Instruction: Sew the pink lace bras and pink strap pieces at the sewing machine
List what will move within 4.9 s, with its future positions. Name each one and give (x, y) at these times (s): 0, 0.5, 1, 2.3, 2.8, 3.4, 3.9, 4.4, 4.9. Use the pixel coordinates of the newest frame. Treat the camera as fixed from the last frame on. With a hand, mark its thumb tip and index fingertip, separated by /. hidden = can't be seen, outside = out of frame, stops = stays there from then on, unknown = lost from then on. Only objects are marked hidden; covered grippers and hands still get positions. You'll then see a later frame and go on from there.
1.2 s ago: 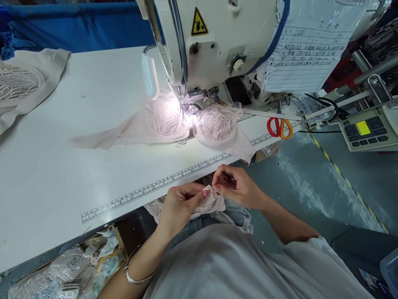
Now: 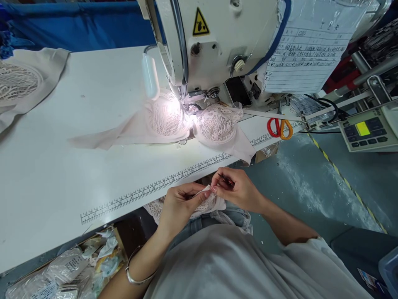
pink lace bra: (208, 203) (208, 203) (208, 204) (188, 214) (187, 195) (166, 188) stops
pink lace bra: (192, 125) (192, 125) (192, 125) (192, 125) (192, 125) (190, 124) (188, 123) (184, 120) (181, 119)
thread snips with black blades: (226, 183) (214, 188) hidden (233, 188) (213, 184) (212, 112) (211, 118) (207, 124) (204, 125)
left hand: (212, 192)/(211, 192) (211, 191)/(211, 193) (211, 192)/(211, 194) (162, 222)/(160, 228) (192, 213)/(199, 210) (182, 134)/(185, 135) (173, 129)/(186, 127) (170, 124)/(186, 122) (164, 121)/(182, 122)
right hand: (210, 188)/(216, 190) (210, 188)/(208, 188) (213, 182)/(213, 182) (219, 200)/(229, 201) (215, 181)/(211, 181) (206, 112)/(209, 112) (212, 115)/(199, 112) (212, 120)/(193, 119) (211, 121)/(193, 120)

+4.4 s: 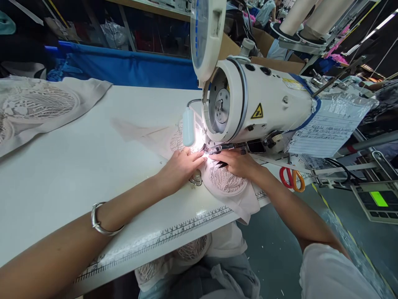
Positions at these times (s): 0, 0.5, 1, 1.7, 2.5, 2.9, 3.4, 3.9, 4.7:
pink lace bra: (203, 159) (200, 159) (203, 158) (205, 161) (202, 159) (201, 158) (201, 159) (197, 158) (191, 152)
thread snips with black blades: (223, 164) (220, 165) (220, 157) (223, 156) (220, 167) (219, 168) (222, 166) (223, 171) (223, 171)
left hand: (189, 162)/(204, 160) (184, 159)/(200, 161) (198, 163)/(200, 160) (202, 174)/(208, 162) (194, 169)/(206, 159) (193, 160)/(204, 156) (207, 174)/(209, 172) (205, 170)/(210, 167) (201, 165)/(204, 167)
right hand: (228, 161)/(210, 157) (227, 163)/(210, 159) (217, 159)/(216, 157) (217, 158)/(220, 153) (227, 164)/(209, 157) (224, 163)/(210, 160) (222, 163)/(210, 161) (219, 161)/(211, 167) (219, 163)/(208, 164)

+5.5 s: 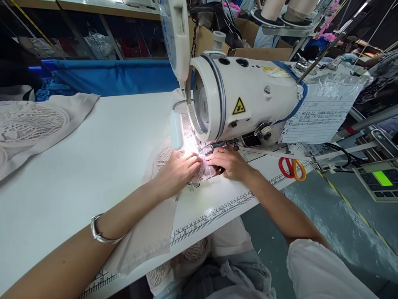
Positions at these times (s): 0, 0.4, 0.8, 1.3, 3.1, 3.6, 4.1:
pink lace bra: (177, 149) (176, 146) (176, 142) (172, 140) (160, 129) stops
pink lace bra: (22, 129) (22, 129) (22, 129) (22, 129) hidden (186, 225) (196, 228)
thread snips with black blades: (220, 170) (220, 170) (221, 170) (221, 168) (221, 240) (203, 220) (212, 207)
right hand: (219, 162)/(207, 166) (216, 162)/(207, 166) (219, 161)/(209, 166) (221, 162)/(208, 164) (191, 263)/outside (195, 219)/(198, 227) (196, 207)/(208, 215)

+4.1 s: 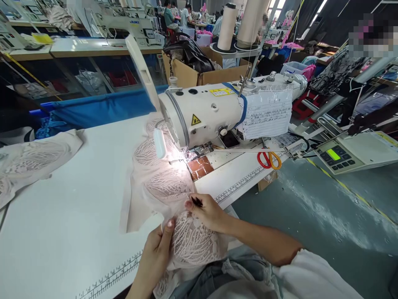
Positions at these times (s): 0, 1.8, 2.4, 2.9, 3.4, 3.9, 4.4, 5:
pink lace bra: (177, 212) (178, 221) (204, 204) (209, 192) stops
thread snips with black blades: (197, 202) (192, 214) (211, 194) (200, 162) (199, 164) (198, 169) (195, 174) (195, 174)
right hand: (182, 202)/(196, 210) (183, 221)/(201, 221) (208, 195)/(215, 199) (196, 163)/(196, 163) (193, 166)/(197, 165) (197, 165)/(196, 167) (196, 169)/(190, 163) (197, 168)/(190, 163)

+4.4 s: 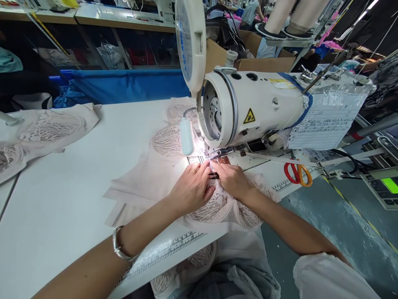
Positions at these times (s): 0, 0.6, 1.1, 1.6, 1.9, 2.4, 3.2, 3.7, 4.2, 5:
pink lace bra: (230, 203) (231, 203) (229, 204) (223, 197) (220, 193) (216, 193) (215, 183) (215, 181) (216, 178) (217, 178)
thread snips with black blades: (214, 175) (212, 175) (220, 174) (212, 170) (216, 168) (229, 181) (223, 174) (222, 171) (225, 173) (230, 176)
left hand: (213, 184)/(211, 169) (213, 183)/(208, 163) (208, 190)/(216, 178) (197, 177)/(208, 176) (209, 183)/(205, 176) (211, 184)/(211, 178) (214, 189)/(210, 174) (213, 187)/(209, 170) (212, 183)/(210, 169) (212, 183)/(211, 169)
right hand: (216, 170)/(209, 161) (217, 169)/(209, 161) (222, 169)/(212, 165) (216, 165)/(211, 167) (221, 165)/(216, 168) (224, 177)/(226, 178) (227, 173)/(211, 165) (227, 169)/(212, 166) unknown

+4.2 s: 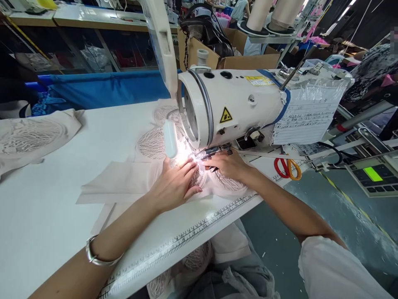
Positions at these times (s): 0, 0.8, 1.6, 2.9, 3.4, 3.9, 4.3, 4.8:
pink lace bra: (155, 135) (155, 135) (155, 135) (33, 137) (107, 210) (168, 270) outside outside
pink lace bra: (205, 179) (207, 179) (203, 171) stops
thread snips with black blades: (216, 173) (221, 175) (216, 162) (145, 157) (176, 200) (214, 254) (252, 281) (240, 235)
left hand: (201, 184)/(200, 169) (202, 184)/(201, 170) (192, 168)/(193, 164) outside/(10, 86) unknown

